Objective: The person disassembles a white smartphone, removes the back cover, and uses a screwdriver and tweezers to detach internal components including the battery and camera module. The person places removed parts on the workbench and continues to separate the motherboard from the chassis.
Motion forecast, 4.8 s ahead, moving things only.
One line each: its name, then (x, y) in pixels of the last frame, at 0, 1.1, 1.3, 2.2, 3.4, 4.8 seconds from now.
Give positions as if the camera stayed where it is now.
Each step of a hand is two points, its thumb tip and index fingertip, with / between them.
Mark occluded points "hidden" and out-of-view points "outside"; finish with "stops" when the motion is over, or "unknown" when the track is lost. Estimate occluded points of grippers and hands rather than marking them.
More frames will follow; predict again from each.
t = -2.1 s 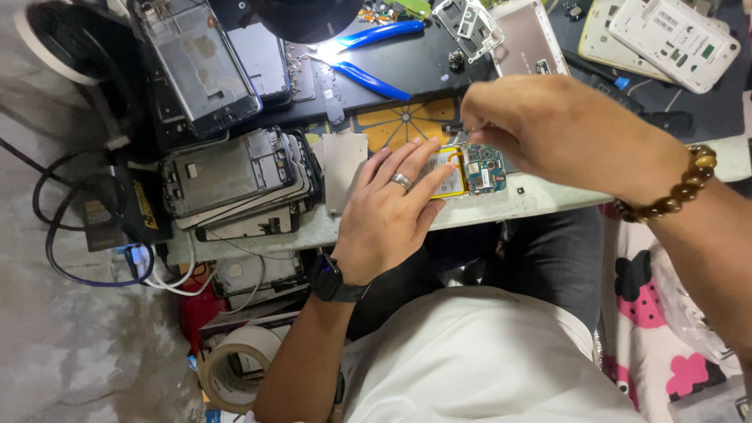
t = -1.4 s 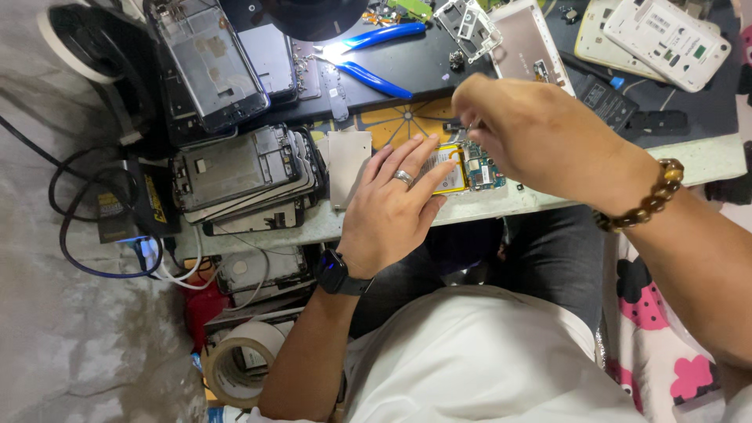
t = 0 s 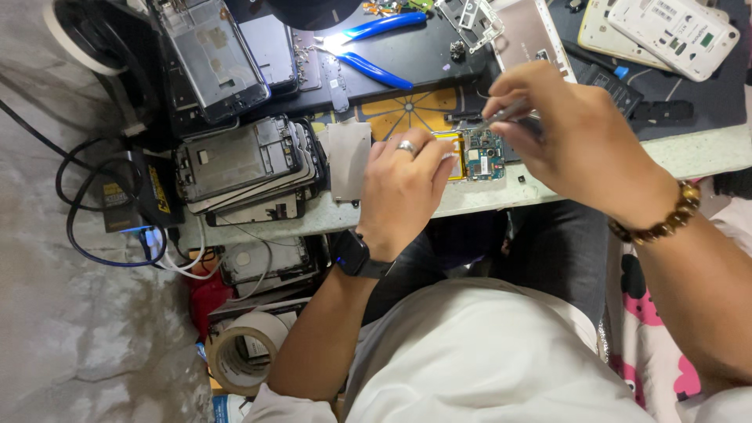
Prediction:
silver precision screwdriver with red cap: (508, 114) (505, 135) (504, 134) (495, 131) hidden (489, 134)
right hand: (497, 128)/(502, 87) (489, 149)/(499, 120) (489, 150)/(497, 121) (483, 146)/(489, 118) (472, 159)/(469, 132) (480, 143)/(484, 113)

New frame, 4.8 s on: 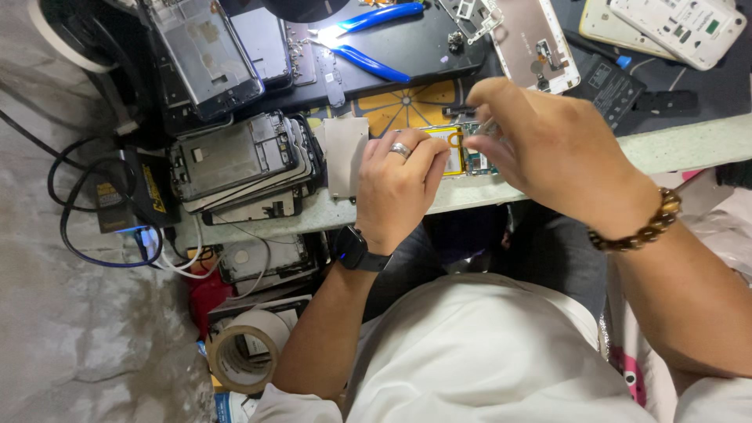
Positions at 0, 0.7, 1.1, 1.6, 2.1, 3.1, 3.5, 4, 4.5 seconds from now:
silver precision screwdriver with red cap: (484, 129) (518, 129) (524, 135) (635, 124) (631, 136) (521, 157) (515, 156) (486, 154) (485, 152)
left hand: (447, 153)/(443, 149) (455, 157)/(451, 152) (457, 157)/(452, 156) (452, 116)/(451, 117) (464, 32)/(454, 29) (454, 178)/(445, 141) stops
right hand: (475, 139)/(479, 107) (504, 141)/(521, 102) (509, 145)/(539, 111) (626, 124)/(672, 111) (617, 138)/(664, 125) (505, 164)/(530, 136) (489, 168)/(510, 140) (482, 161)/(480, 138) (475, 170)/(475, 134)

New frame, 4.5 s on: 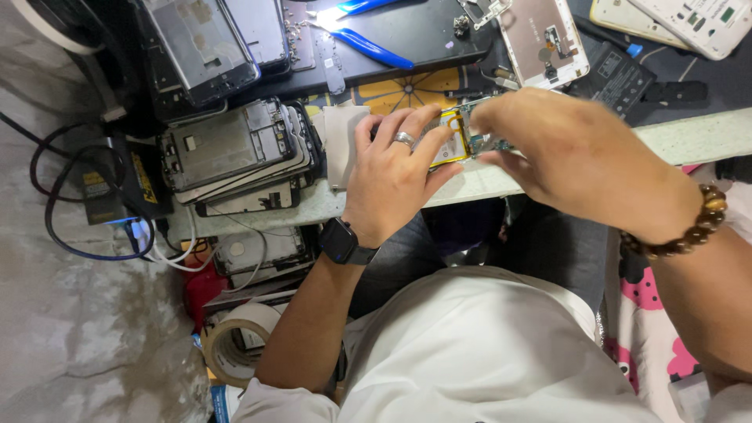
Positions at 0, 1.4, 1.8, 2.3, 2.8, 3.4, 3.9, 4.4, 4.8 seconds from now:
opened smartphone with green motherboard and yellow-edged battery: (451, 136) (445, 135) (446, 134) (449, 132) (454, 137) (454, 137) (450, 138) (447, 140) (447, 152)
silver precision screwdriver with red cap: (493, 145) (497, 145) (524, 144) (570, 144) (596, 147) (537, 154) (491, 157) (506, 156) (499, 164)
left hand: (457, 169)/(448, 132) (465, 172)/(460, 157) (469, 168)/(465, 156) (469, 157)/(463, 164) (460, 24)/(448, 29) (460, 140)/(452, 123) (458, 170)/(448, 135) (455, 174)/(444, 138) (458, 179)/(440, 134)
right hand: (483, 164)/(484, 126) (491, 161)/(495, 132) (512, 155)/(534, 123) (554, 148)/(594, 124) (576, 152)/(631, 120) (514, 163)/(513, 158) (486, 169)/(491, 152) (491, 166)/(490, 149) (474, 170)/(478, 161)

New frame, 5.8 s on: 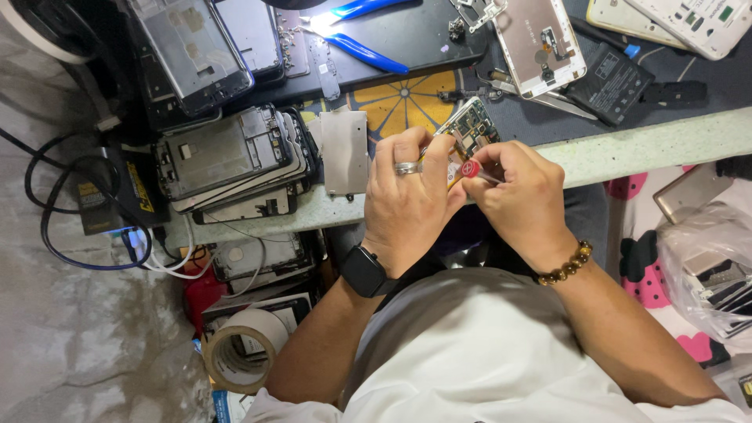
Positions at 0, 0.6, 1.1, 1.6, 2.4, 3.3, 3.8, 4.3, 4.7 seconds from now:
opened smartphone with green motherboard and yellow-edged battery: (448, 149) (441, 151) (424, 154) (426, 156) (425, 156) (416, 154) (423, 158) (445, 175) (447, 174)
silver precision screwdriver with red cap: (482, 173) (501, 151) (508, 125) (521, 130) stops
metal tweezers: (546, 100) (546, 100) (546, 100) (546, 100) (504, 77) (476, 219) (485, 192) (504, 205) (503, 202)
left hand: (458, 186)/(445, 134) (458, 178)/(435, 135) (447, 181)/(421, 146) (430, 204)/(410, 158) (430, 201)/(411, 159) (452, 211)/(456, 216) (425, 195)/(409, 161) (465, 239)/(441, 176) (466, 239)/(443, 176)
right hand: (470, 169)/(480, 161) (475, 151)/(480, 149) (512, 134)/(515, 131) (510, 110)/(510, 106) (483, 51)/(490, 55) (488, 232)/(489, 217) (491, 210)/(492, 200) (509, 201)/(504, 196) (507, 199)/(502, 195)

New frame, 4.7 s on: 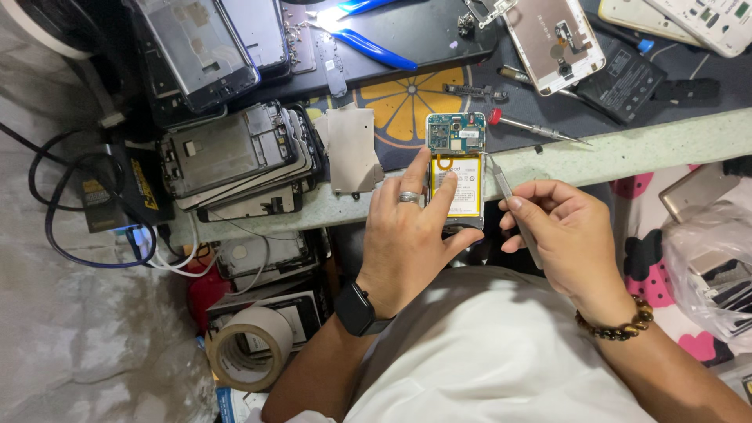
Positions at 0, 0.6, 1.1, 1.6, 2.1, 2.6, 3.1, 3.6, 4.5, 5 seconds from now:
opened smartphone with green motherboard and yellow-edged battery: (456, 173) (457, 174) (454, 174) (452, 174) (454, 168) (437, 165) stops
silver precision screwdriver with red cap: (539, 130) (539, 130) (539, 130) (539, 130) (539, 130) (539, 130) (525, 121) (590, 97) (536, 119) (536, 116)
metal tweezers: (512, 202) (502, 188) (499, 182) (552, 201) (550, 159) (563, 153) (535, 107) (524, 101) stops
left hand: (474, 239)/(452, 175) (474, 238)/(452, 175) (467, 234)/(453, 162) (463, 241)/(469, 154) (468, 245)/(467, 164) (433, 212)/(454, 166) (431, 212)/(452, 169) (440, 194)/(451, 168) stops
right hand: (516, 199)/(510, 194) (512, 195)/(504, 182) (512, 197)/(510, 180) (536, 189)/(540, 175) (550, 171)/(550, 153) (555, 165)/(559, 150) (530, 137)/(534, 120) (558, 118)/(620, 57) (514, 132)/(544, 67) (511, 131)/(541, 65)

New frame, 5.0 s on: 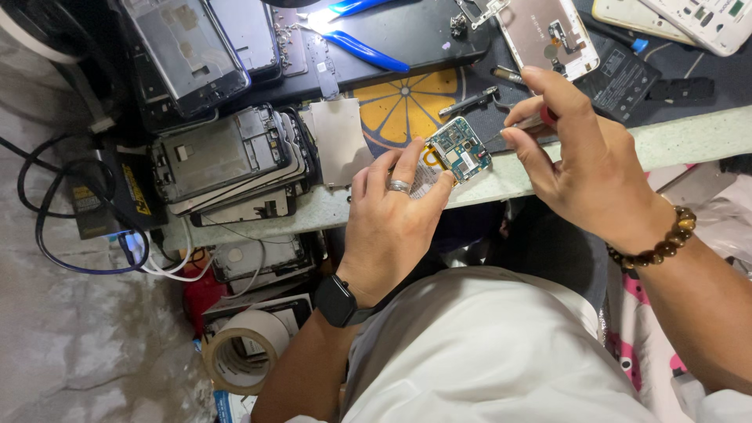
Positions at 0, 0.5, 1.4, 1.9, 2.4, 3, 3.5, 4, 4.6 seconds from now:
silver precision screwdriver with red cap: (528, 122) (529, 124) (503, 137) (508, 123) (510, 123) (570, 111) (531, 98) (522, 95) (517, 94)
left hand: (436, 198)/(446, 170) (435, 200)/(448, 172) (433, 201)/(447, 172) (434, 199)/(446, 171) (436, 193)/(451, 168) (463, 189)/(457, 169) (471, 191)/(460, 154) stops
right hand: (507, 135)/(534, 69) (509, 134)/(536, 69) (495, 151)/(505, 133) (498, 134)/(498, 116) (508, 133)/(507, 107) (545, 124)/(569, 90) (506, 108)/(533, 79) (499, 109)/(517, 76) (494, 108)/(513, 75)

